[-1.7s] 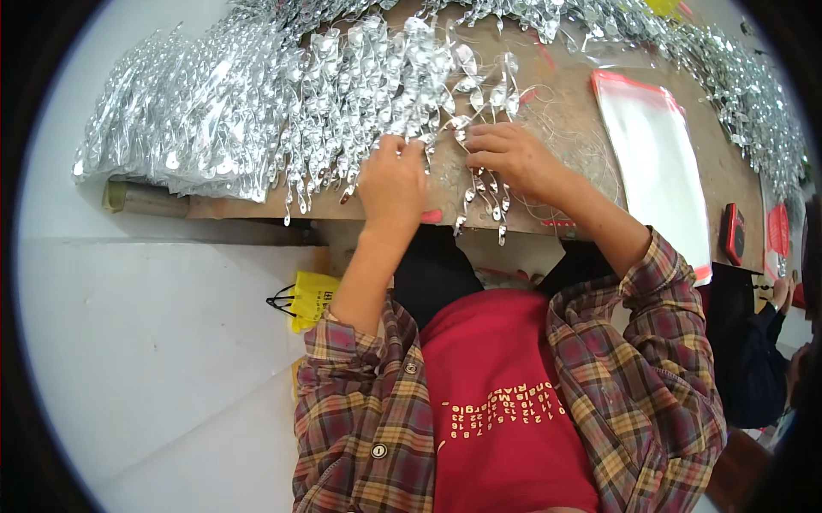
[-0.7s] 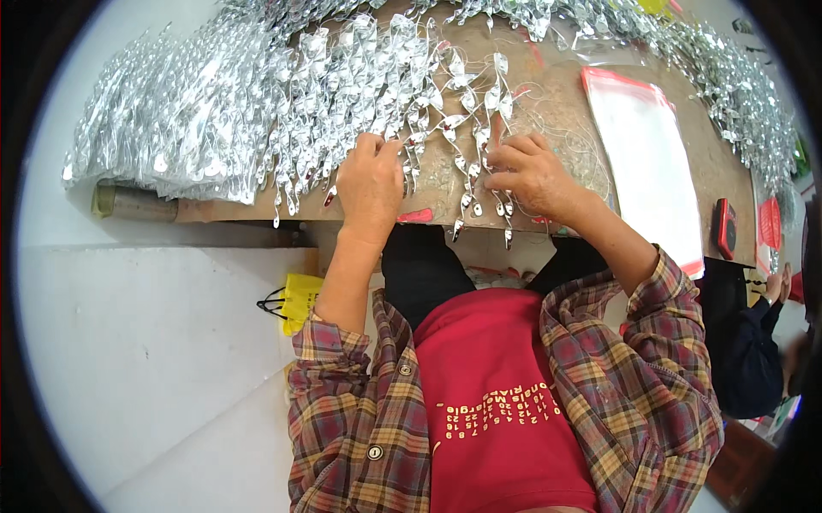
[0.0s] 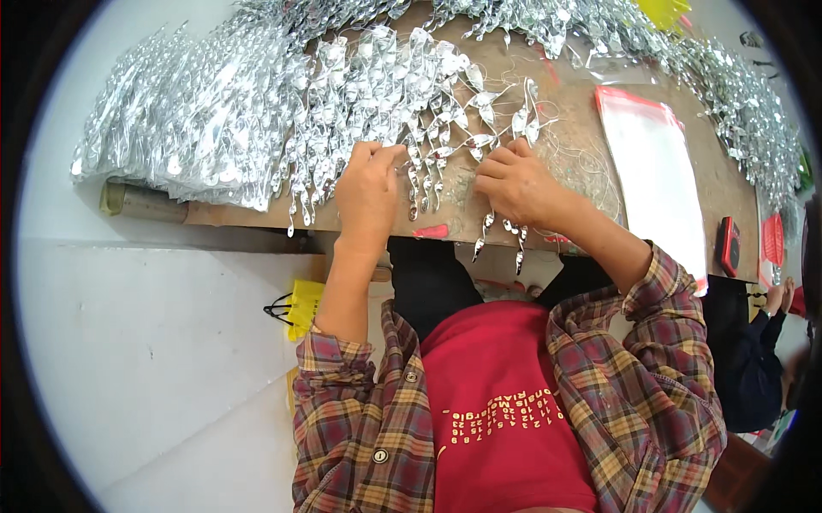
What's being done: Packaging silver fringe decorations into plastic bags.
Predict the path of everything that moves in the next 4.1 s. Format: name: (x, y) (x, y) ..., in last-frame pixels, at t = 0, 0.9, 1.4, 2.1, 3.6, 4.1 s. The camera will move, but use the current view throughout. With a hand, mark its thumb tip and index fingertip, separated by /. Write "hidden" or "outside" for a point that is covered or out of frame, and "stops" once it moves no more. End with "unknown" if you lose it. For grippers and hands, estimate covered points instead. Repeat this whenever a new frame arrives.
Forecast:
bunch of silver twisted fringe strands: (506, 156) (509, 160) (528, 160) (514, 160) (505, 161) (507, 162)
left hand: (391, 163)/(400, 152) (374, 166)/(380, 141) (372, 167)/(378, 143) (369, 167)/(374, 143) (396, 184)/(389, 160) (359, 174)/(353, 146)
right hand: (493, 192)/(485, 188) (458, 134)/(443, 131) (493, 145)/(484, 144) (462, 151)/(434, 156) (446, 151)/(427, 150) (464, 152)/(442, 151)

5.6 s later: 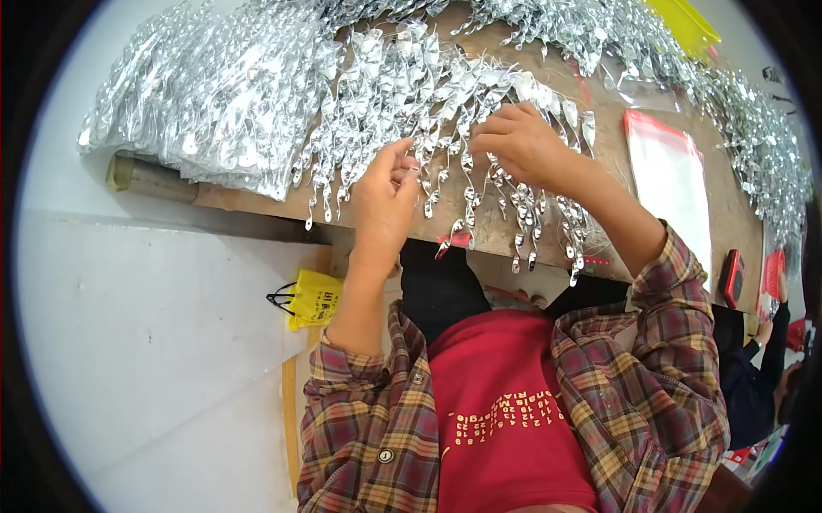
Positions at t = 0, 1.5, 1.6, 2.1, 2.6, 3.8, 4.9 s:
bunch of silver twisted fringe strands: (534, 180) (531, 173) (534, 171) (531, 169) (525, 168) (521, 166) (543, 161)
left hand: (411, 174)/(410, 145) (444, 186)/(443, 156) (431, 170)/(427, 140) (452, 190)/(454, 166) (410, 155)/(406, 131) (431, 150)/(430, 137) (384, 75)/(393, 59)
right hand: (498, 156)/(479, 156) (492, 157)/(473, 150) (495, 157)/(480, 154) (509, 158)/(491, 153) (486, 166)/(458, 161) (480, 144)/(465, 144) (496, 170)/(485, 168)

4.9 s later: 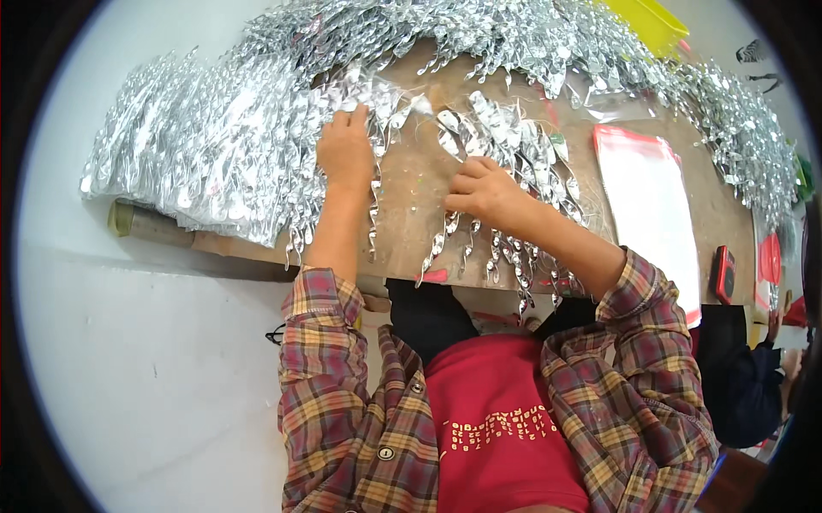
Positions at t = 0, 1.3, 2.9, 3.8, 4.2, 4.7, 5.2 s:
bunch of silver twisted fringe strands: (511, 192) (511, 189) (509, 197) (509, 203) (508, 201) (507, 209) (501, 209)
left hand: (357, 122)/(365, 106) (361, 120)/(371, 107) (458, 179)/(432, 156) (519, 196)/(486, 155) (515, 208)/(482, 160) (504, 196)/(474, 159) (490, 195)/(463, 155)
right hand: (467, 206)/(456, 205) (462, 220)/(454, 215) (537, 195)/(531, 163) (526, 187)/(524, 170) (510, 87)/(506, 88) (459, 92)/(462, 99) (531, 114)/(525, 120)

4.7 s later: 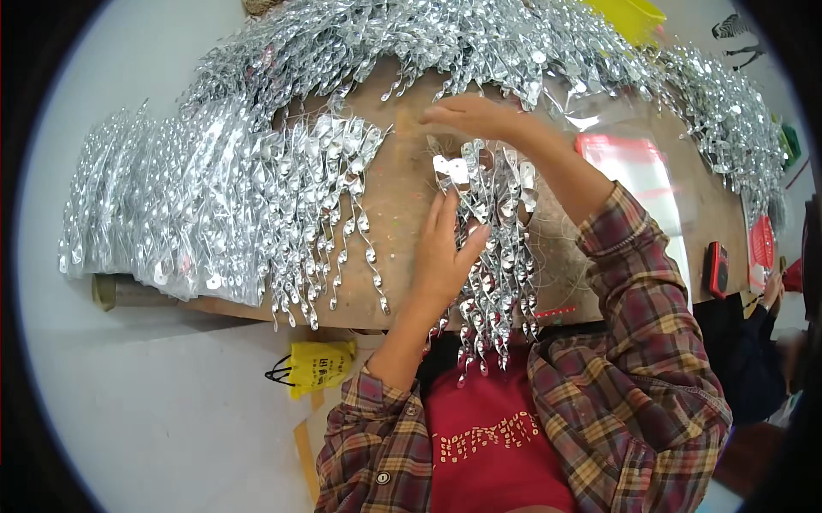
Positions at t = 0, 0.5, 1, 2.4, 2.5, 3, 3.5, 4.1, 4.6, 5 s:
bunch of silver twisted fringe strands: (488, 244) (481, 245) (485, 251) (490, 252) (492, 259) (500, 265) (496, 248) (489, 241) (485, 239) (483, 247)
left hand: (484, 231)/(448, 192) (468, 234)/(436, 190) (475, 240)/(430, 199) (499, 259)/(463, 212) (499, 263)/(463, 212) (491, 263)/(462, 213) (495, 260)/(464, 215) (495, 275)/(470, 222) (491, 274)/(477, 224) (493, 245)/(452, 198)
right hand: (424, 119)/(429, 122) (505, 130)/(499, 135) (518, 152)/(508, 130) (498, 259)/(509, 221) (540, 267)/(531, 235) (480, 397)/(467, 359) (549, 349)/(559, 342) (515, 192)/(524, 193) (495, 180)/(499, 159) (497, 206)/(504, 181)

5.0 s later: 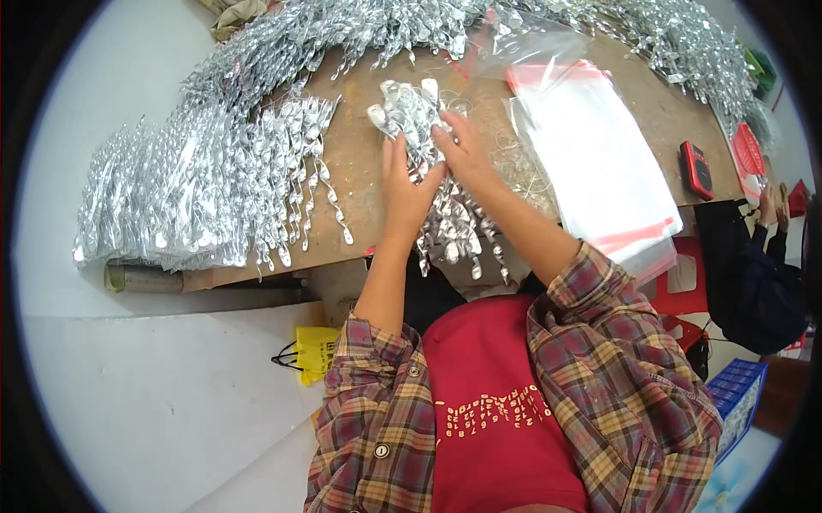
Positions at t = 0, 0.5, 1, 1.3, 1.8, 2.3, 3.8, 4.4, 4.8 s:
right hand: (435, 132)/(443, 115) (514, 207)/(508, 205) (489, 305)/(508, 288) (485, 267)/(511, 265) (489, 196)/(486, 182) (489, 194)/(486, 182) (592, 203)/(595, 184) (605, 190)/(605, 189) (623, 183)/(626, 183)

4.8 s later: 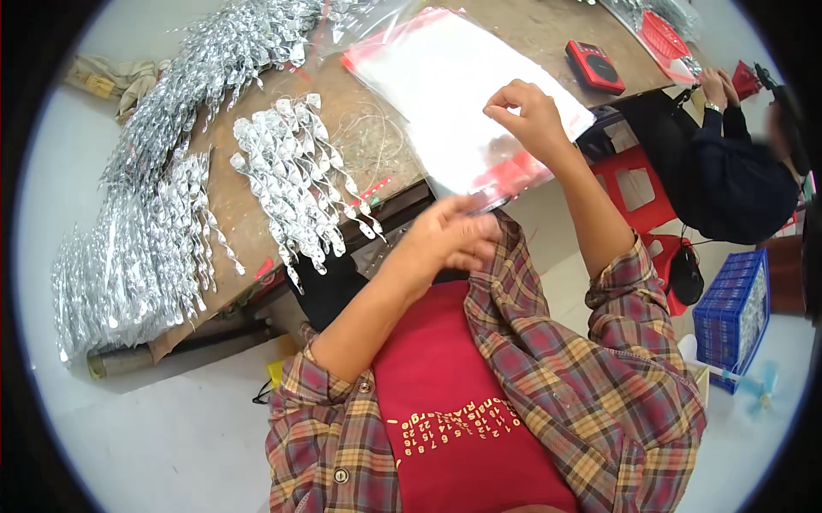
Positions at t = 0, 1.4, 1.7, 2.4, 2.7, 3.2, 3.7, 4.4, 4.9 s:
clear plastic bag with red strip: (462, 109) (456, 92) (457, 87) (439, 78) (395, 146) (347, 114) (332, 211) (300, 276) (226, 339)
stack of red-edged plastic bags: (465, 103) (456, 92) (438, 87) (441, 104) stops
left hand: (486, 221)/(485, 218) (489, 186)/(462, 138) (501, 179)/(496, 138) (357, 165)/(359, 156) (269, 188)/(219, 161) (233, 197)/(204, 166) (213, 200)/(233, 188) (270, 277)/(226, 228) (165, 328)/(153, 313)
right hand: (489, 113)/(496, 112) (435, 47)/(432, 23) (408, 28)/(403, 24) outside outside (429, 41)/(402, 44) (392, 127)/(367, 91) (348, 249)/(341, 255) (220, 286)/(229, 256)

